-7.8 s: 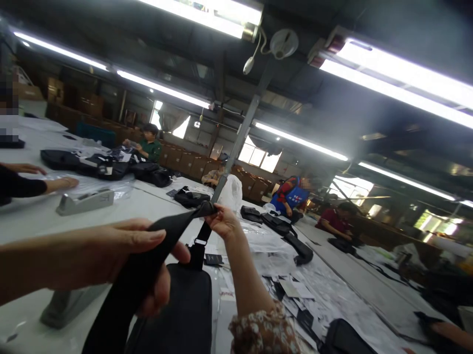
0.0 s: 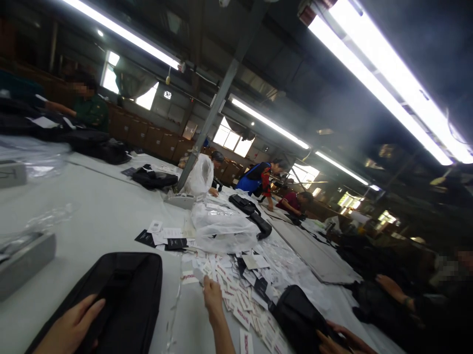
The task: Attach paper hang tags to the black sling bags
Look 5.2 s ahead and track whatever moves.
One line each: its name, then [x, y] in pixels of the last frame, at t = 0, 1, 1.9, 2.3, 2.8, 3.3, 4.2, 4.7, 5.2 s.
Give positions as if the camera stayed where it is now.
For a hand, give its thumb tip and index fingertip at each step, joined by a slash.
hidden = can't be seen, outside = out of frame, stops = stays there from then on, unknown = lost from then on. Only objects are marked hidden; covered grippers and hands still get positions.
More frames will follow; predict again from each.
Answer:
black sling bag: [111, 305] [96, 338] outside [76, 350] outside [103, 336] stops
white rounded die-cut tag: [200, 276] [99, 344] [113, 313] [112, 300] [96, 285] [98, 282] [107, 288] [100, 290] [106, 288]
right hand: [207, 275]/[203, 287] [113, 286]/[111, 295] [119, 324]/[125, 291] [121, 295]/[113, 298] [109, 280]/[109, 286] [105, 282]/[105, 289] [107, 293]/[107, 280] [106, 300]/[102, 291] [105, 313]/[97, 308]

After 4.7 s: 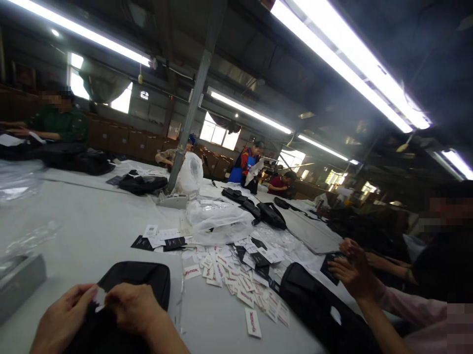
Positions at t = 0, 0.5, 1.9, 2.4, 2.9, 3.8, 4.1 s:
white rounded die-cut tag: [100, 298] [105, 295] [106, 307] [104, 311] [102, 317] stops
white hang tag with red logo: [253, 323] [253, 323] hidden [253, 324] [237, 302] outside outside
left hand: [101, 286]/[99, 288] [99, 282]/[100, 286] [114, 300]/[114, 309] [115, 302]/[115, 308] unknown
right hand: [108, 306]/[102, 299] [109, 318]/[100, 315] [232, 304]/[236, 298] [251, 312]/[248, 309] [237, 283]/[236, 282] [175, 322]/[169, 330] [178, 320]/[175, 313]

